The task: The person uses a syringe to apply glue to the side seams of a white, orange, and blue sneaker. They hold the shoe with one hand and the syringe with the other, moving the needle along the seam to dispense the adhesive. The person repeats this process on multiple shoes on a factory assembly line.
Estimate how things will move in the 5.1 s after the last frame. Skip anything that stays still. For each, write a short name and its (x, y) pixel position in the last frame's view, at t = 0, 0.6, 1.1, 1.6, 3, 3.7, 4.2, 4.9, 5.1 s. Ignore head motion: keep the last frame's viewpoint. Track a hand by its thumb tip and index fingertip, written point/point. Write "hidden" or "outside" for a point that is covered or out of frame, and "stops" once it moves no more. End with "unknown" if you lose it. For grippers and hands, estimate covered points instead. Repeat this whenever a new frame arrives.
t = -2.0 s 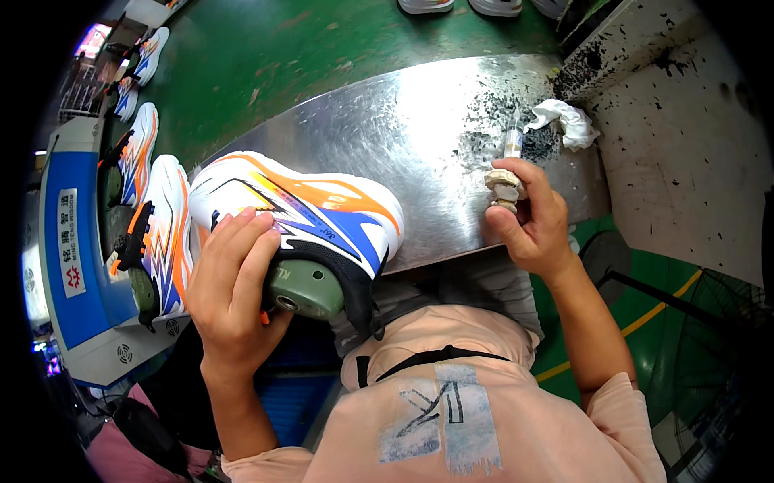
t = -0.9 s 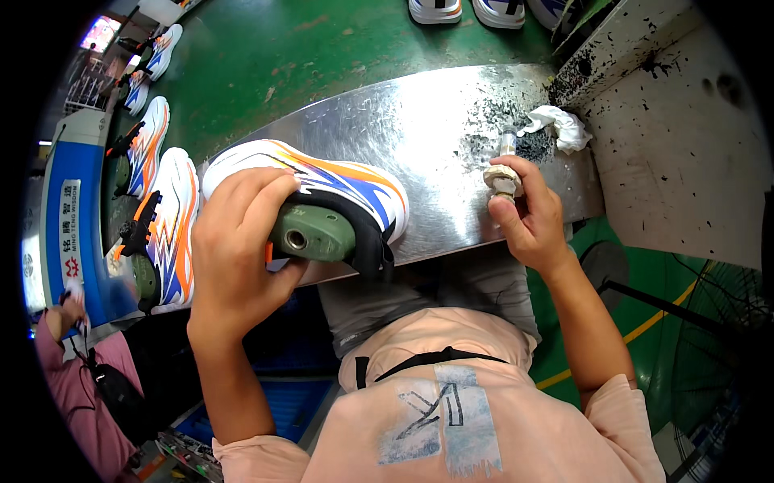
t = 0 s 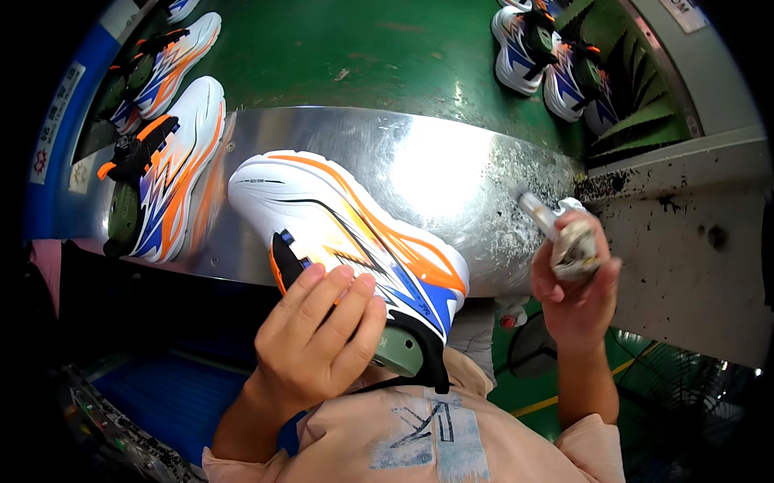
glue syringe with taped grip: (556, 232) (279, 141) (255, 143) (378, 198) (514, 316) (547, 294) (548, 304) (513, 238) (427, 197)
white, orange and blue sneaker: (353, 256) (337, 245) (342, 245) (335, 241) (393, 258) (475, 258) (484, 271) (449, 279) (371, 282)
left hand: (367, 318)/(372, 302) (380, 345)/(383, 329) (384, 349)/(384, 333) (373, 344)/(381, 330) (354, 309)/(385, 264) (450, 283)/(484, 188) (497, 246)/(475, 175) (449, 327)/(492, 272) (351, 308)/(374, 307)
right hand: (623, 261)/(551, 223) (341, 48)/(262, 114) (276, 46)/(250, 127) (487, 163)/(392, 192) (584, 334)/(508, 314) (587, 318)/(525, 288) (583, 347)/(521, 299) (553, 234)/(533, 230) (486, 145)/(431, 179)

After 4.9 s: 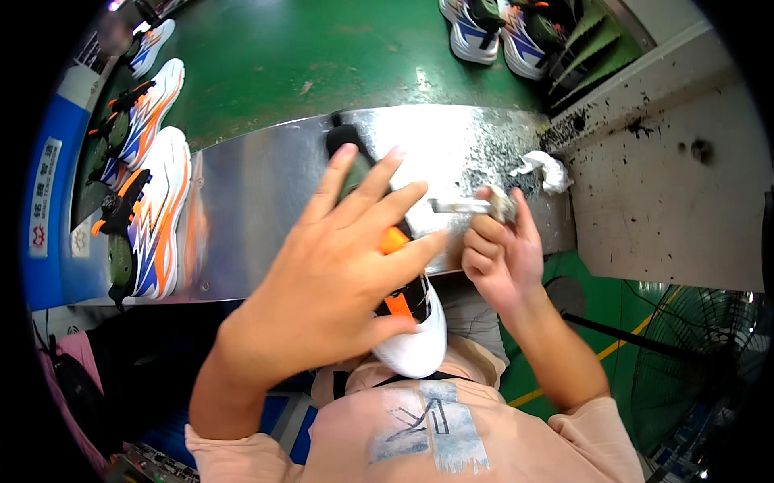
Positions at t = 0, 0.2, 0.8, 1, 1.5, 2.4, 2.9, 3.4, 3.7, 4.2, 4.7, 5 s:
glue syringe with taped grip: (472, 206) (351, 186) (378, 263) (438, 280) (524, 288) (530, 275) (517, 268) (521, 205) (494, 208) (485, 208) (493, 205) (489, 199)
white, orange and blue sneaker: (393, 260) (319, 277) (325, 293) (334, 295) (347, 290) (366, 244) (365, 207) (347, 63) (409, 13) (405, 24) stops
white, orange and blue sneaker: (148, 109) (148, 109) (148, 109) (148, 109) (148, 109) (148, 109) (148, 109) (148, 109) (148, 109) (122, 131) (216, 63) (269, 104)
left hand: (407, 309)/(435, 244) (307, 305)/(318, 300) (327, 346)/(321, 348) (322, 353)/(321, 352) (302, 330)/(294, 327) (320, 285)/(300, 213) (329, 212)/(321, 144) (328, 53)/(303, 36) (415, 30)/outside (86, 153)/(78, 156) (211, 69)/(193, 80) (213, 108)/(198, 107)
right hand: (516, 192)/(488, 193) (397, 119)/(348, 168) (443, 233)/(398, 255) (533, 256)/(462, 273) (614, 291)/(529, 290) (595, 308)/(520, 286) (554, 340)/(509, 283) (513, 245)/(511, 214) (475, 242)/(485, 212) (464, 247)/(475, 218) (470, 240)/(486, 210) (466, 234)/(480, 204)

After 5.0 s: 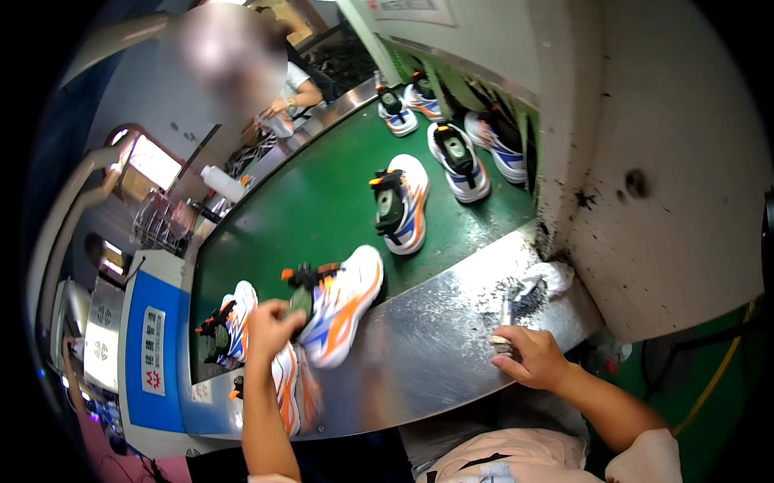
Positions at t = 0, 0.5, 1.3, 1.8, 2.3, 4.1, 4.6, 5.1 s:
glue syringe with taped grip: (504, 328) (519, 367) (420, 355) (316, 376) (326, 382) (504, 392) (516, 373) (494, 405)
white, orange and blue sneaker: (336, 304) (374, 353) (388, 404) (393, 400) (395, 399) (415, 381) (454, 370) (453, 386)
left hand: (298, 318)/(288, 316) (332, 405)/(321, 332) (418, 445)/(420, 437) (423, 452)/(419, 438) (423, 452)/(420, 440) (410, 413)/(401, 380) (435, 373)/(422, 332) (440, 347)/(417, 338)
right hand: (494, 362)/(498, 336) (510, 386)/(510, 359) (453, 319)/(416, 354) (303, 335)/(304, 369) (299, 367)/(332, 373) (553, 388)/(510, 393) (551, 389)/(510, 380) (501, 444)/(488, 410)

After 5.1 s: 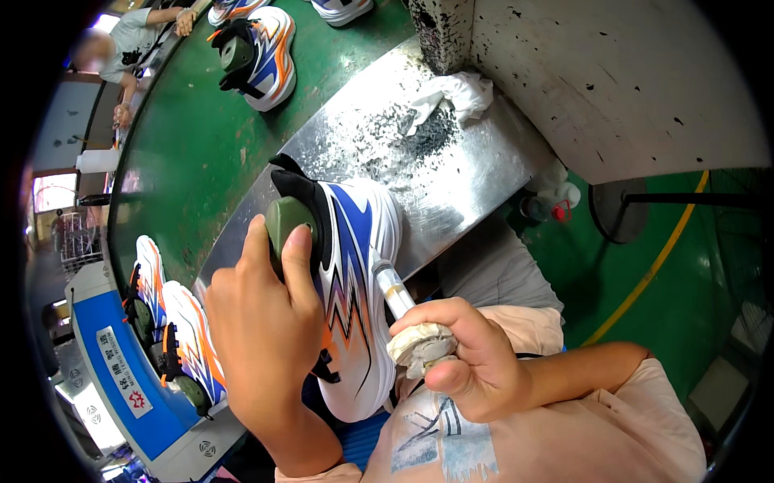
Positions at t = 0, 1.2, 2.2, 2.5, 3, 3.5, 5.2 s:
glue syringe with taped grip: (404, 312) (296, 337) (435, 278) (415, 260) (430, 235) (412, 181) (432, 164)
white, orange and blue sneaker: (345, 284) (333, 335) (310, 294) (294, 271) (270, 251) (271, 265) (187, 139)
left hand: (298, 232)/(272, 227) (326, 389)/(317, 396) (286, 346)/(247, 322) (268, 310)/(237, 261) (227, 285)/(210, 246) (228, 298)/(208, 294) (173, 139)/(151, 137)
right hand: (433, 384)/(400, 318) (268, 341)/(315, 320) (522, 316)/(447, 284) (473, 306)/(424, 267) (516, 281)/(444, 231) (416, 223)/(409, 190) (432, 230)/(431, 184)

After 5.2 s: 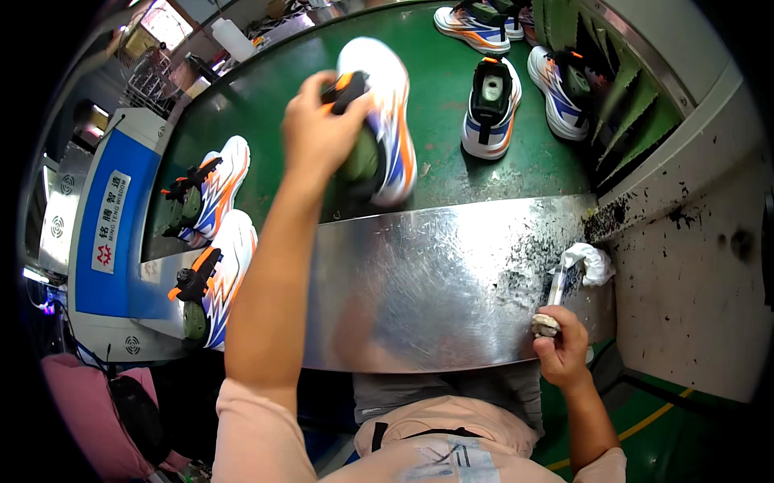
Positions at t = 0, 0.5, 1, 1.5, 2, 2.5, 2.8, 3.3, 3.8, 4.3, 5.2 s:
glue syringe with taped grip: (553, 304) (546, 313) (543, 296) (598, 297) (573, 313) (323, 305) (279, 299) (269, 308) (384, 349) (454, 391) (515, 370)
white, orange and blue sneaker: (373, 123) (404, 107) stops
white, orange and blue sneaker: (215, 187) (213, 187) (271, 148) (358, 261) (369, 330) (355, 342) (367, 347) (378, 343) (357, 340) (359, 351) (417, 341)
left hand: (362, 112)/(338, 86) (194, 185)/(174, 191) (233, 143)/(215, 147) (273, 312)/(261, 257) (367, 367)/(364, 327) (385, 413)/(395, 403) (390, 420)/(397, 402) (392, 425)/(398, 404) (384, 416)/(393, 404) (382, 407)/(388, 399) (402, 399)/(378, 346)
right hand: (528, 347)/(540, 315) (517, 353)/(533, 323) (518, 336)/(530, 307) (634, 298)/(609, 301) (585, 322)/(574, 306) (348, 227)/(315, 286) (269, 233)/(271, 285) (227, 263)/(276, 296) (415, 365)/(401, 347) (524, 419)/(468, 393) (588, 374)/(518, 373)

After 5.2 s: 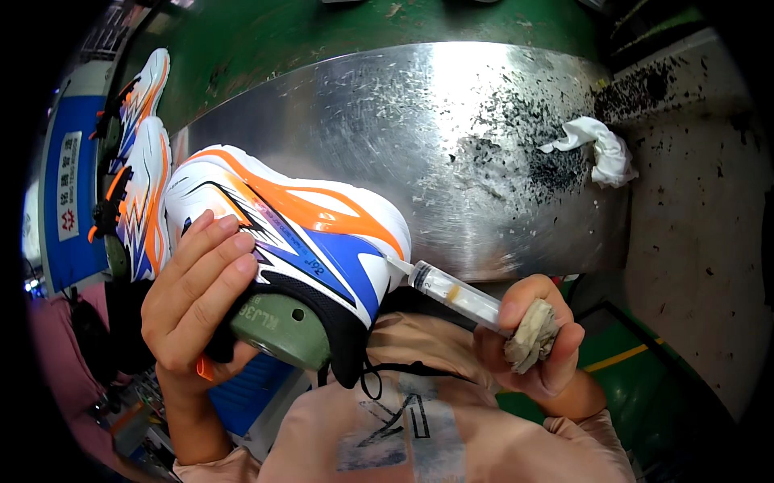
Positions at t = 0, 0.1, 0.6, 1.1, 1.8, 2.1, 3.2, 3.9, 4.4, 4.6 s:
glue syringe with taped grip: (474, 305) (473, 304) (519, 289) (503, 333) (283, 186) (200, 275) (512, 370) (489, 313) (633, 228) (414, 177)
white, orange and blue sneaker: (290, 248) (300, 239) (397, 234) (417, 265) (222, 283) (239, 284) (295, 272) (312, 191) (215, 122) (241, 187)
left hand: (280, 343)/(247, 255) (276, 332)/(247, 237) (314, 256)/(307, 141) (362, 209)/(314, 145) (236, 302)/(222, 303) (253, 347)/(238, 352) (254, 314)/(197, 296) (235, 211)/(235, 102) (164, 168)/(175, 132) (188, 202)/(185, 167)
right hand: (595, 339)/(481, 307) (587, 342)/(476, 309) (601, 351)/(500, 291) (531, 429)/(486, 336) (342, 98)/(275, 160) (132, 239)/(239, 273) (619, 446)/(515, 369) (520, 468)/(482, 340) (627, 347)/(604, 220) (367, 247)/(412, 143)

